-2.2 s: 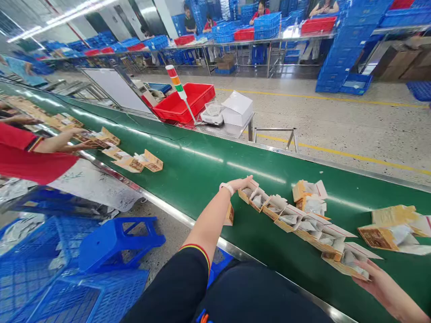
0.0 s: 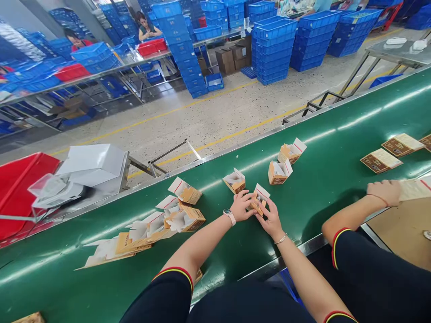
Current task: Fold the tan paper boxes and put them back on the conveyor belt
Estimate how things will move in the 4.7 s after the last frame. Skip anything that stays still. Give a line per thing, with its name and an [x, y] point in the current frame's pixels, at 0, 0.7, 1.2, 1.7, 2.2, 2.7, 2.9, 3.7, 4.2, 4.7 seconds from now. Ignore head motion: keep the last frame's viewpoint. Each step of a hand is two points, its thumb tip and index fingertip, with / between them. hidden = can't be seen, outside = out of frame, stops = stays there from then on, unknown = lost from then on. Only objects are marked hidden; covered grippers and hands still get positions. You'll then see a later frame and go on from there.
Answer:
tan paper box: [258, 202] [271, 197] [295, 185] [306, 179] stops
tan paper box: [235, 182] [235, 182] [255, 178] [264, 181] [274, 178] [332, 152] stops
tan paper box: [197, 276] [197, 276] [197, 276] [197, 276] [197, 276] [242, 234] [249, 236] [261, 233] [269, 232] [277, 228]
left hand: [255, 211]/[257, 205] [268, 198]/[263, 195] [260, 192]/[250, 181] [262, 184]/[264, 183] [270, 185]/[268, 181] [241, 250]/[241, 230] [244, 251]/[224, 225] [262, 248]/[265, 235] [268, 232]/[263, 230] [284, 228]/[277, 219]
right hand: [256, 214]/[256, 206] [273, 201]/[281, 198] [278, 199]/[278, 193] [269, 185]/[271, 193] [280, 196]/[289, 192] [246, 255]/[246, 242] [249, 251]/[253, 224] [264, 240]/[264, 248] [273, 231]/[272, 228] [282, 221]/[281, 220]

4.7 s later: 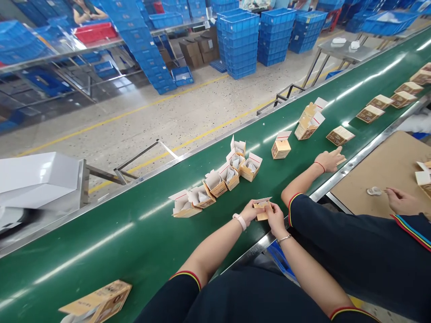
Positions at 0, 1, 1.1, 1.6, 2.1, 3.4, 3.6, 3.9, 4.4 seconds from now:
tan paper box: [262, 210] [265, 202] [269, 200] [302, 169] stops
tan paper box: [251, 167] [251, 167] [251, 167] [279, 145] [233, 221] [246, 211] [238, 203] [212, 185] [236, 173]
tan paper box: hidden hidden hidden hidden hidden [277, 194] [277, 194] [277, 196] [266, 202]
left hand: [269, 209]/[262, 203] [267, 199]/[263, 194] [263, 200]/[259, 195] [238, 214]/[238, 212] [233, 230]/[238, 222] unknown

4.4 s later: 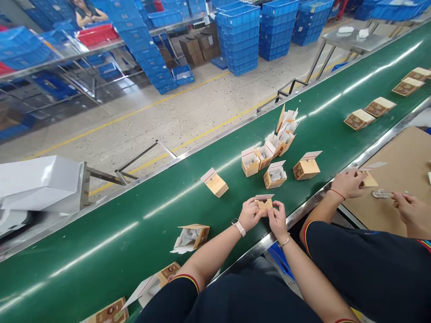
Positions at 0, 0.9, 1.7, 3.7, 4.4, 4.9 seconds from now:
tan paper box: [264, 205] [297, 189] [298, 176] [298, 176] hidden hidden
tan paper box: [251, 162] [262, 156] [263, 193] hidden hidden hidden
tan paper box: [192, 238] [192, 238] [192, 238] [246, 230] [228, 191] [228, 191]
tan paper box: [275, 175] [275, 175] [275, 175] [275, 175] [213, 189] [188, 193]
tan paper box: hidden hidden hidden [283, 133] [252, 196] [237, 195]
left hand: [261, 211]/[262, 209] [262, 173]/[251, 159] [262, 206]/[265, 195] [239, 230]/[242, 217] [213, 196]/[210, 204] [190, 210]/[193, 206]
right hand: [267, 210]/[265, 213] [277, 196]/[292, 193] [262, 203]/[262, 192] [284, 125]/[287, 125] [252, 194]/[247, 196] [236, 200]/[231, 196]

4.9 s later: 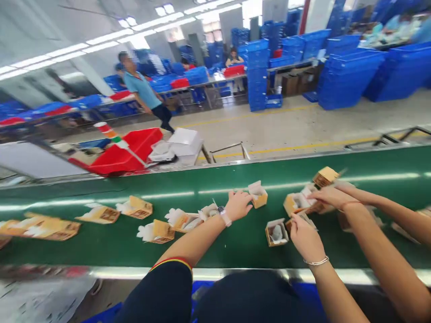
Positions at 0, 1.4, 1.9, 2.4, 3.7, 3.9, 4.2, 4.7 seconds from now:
tan paper box: [277, 232] [277, 232] [277, 232] [277, 232] [277, 232] [277, 232] [277, 232] [342, 210]
tan paper box: [257, 195] [325, 198] stops
tan paper box: [298, 223] hidden hidden [331, 238] [340, 233] [343, 232] [349, 238] [381, 238]

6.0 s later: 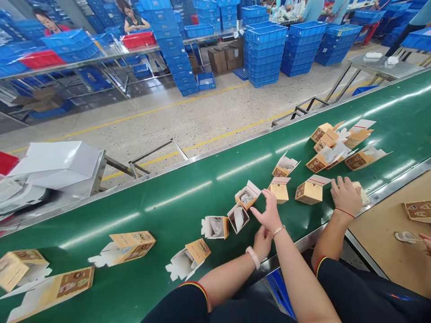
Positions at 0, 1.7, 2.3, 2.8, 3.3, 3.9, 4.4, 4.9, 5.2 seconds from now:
tan paper box: [247, 196] [288, 228] hidden hidden hidden hidden hidden hidden hidden
tan paper box: hidden hidden [250, 211] [213, 211] [204, 237] [203, 242] [211, 235] [234, 214] [294, 185]
tan paper box: hidden hidden hidden hidden hidden [287, 196] [287, 196] [291, 199] [283, 212]
left hand: [272, 229]/[272, 230] [270, 295]/[274, 291] [233, 245]/[234, 238] [228, 224]/[210, 209] [216, 241]/[212, 228] [218, 231]/[209, 229] [209, 235]/[209, 232] [247, 223]/[233, 207] [260, 223]/[243, 207]
right hand: [249, 207]/[254, 195] [297, 141]/[297, 146] unknown

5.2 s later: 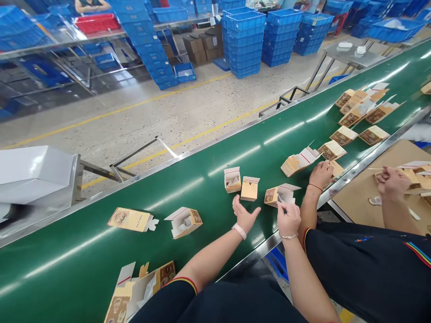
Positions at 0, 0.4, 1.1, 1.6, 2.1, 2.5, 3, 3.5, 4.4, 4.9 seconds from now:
tan paper box: [279, 195] [256, 226] [266, 217] [278, 213] [303, 181] [303, 181] [303, 181] [303, 181] hidden hidden
tan paper box: [232, 180] [232, 180] [232, 180] [232, 180] [257, 165] [257, 207] [262, 214] [271, 210] [226, 182] [226, 182]
tan paper box: hidden hidden hidden hidden hidden hidden [255, 167] [255, 167] [280, 145] [290, 136]
tan paper box: hidden hidden hidden hidden hidden hidden [241, 156] [241, 156] [241, 156] [268, 145]
left hand: [258, 209]/[240, 196] [247, 234]/[251, 223] [264, 215]/[259, 209] [268, 215]/[264, 210] [260, 178]/[249, 161] [259, 218]/[250, 208] [258, 216]/[256, 212] [270, 221]/[261, 211] [199, 207]/[200, 205] [258, 145]/[265, 145]
right hand: [279, 202]/[278, 208] [261, 238]/[264, 221] [268, 216]/[274, 215] [264, 225]/[268, 218] [276, 202]/[297, 198] [266, 222]/[273, 207] [265, 216]/[269, 212] [263, 213]/[277, 202] unknown

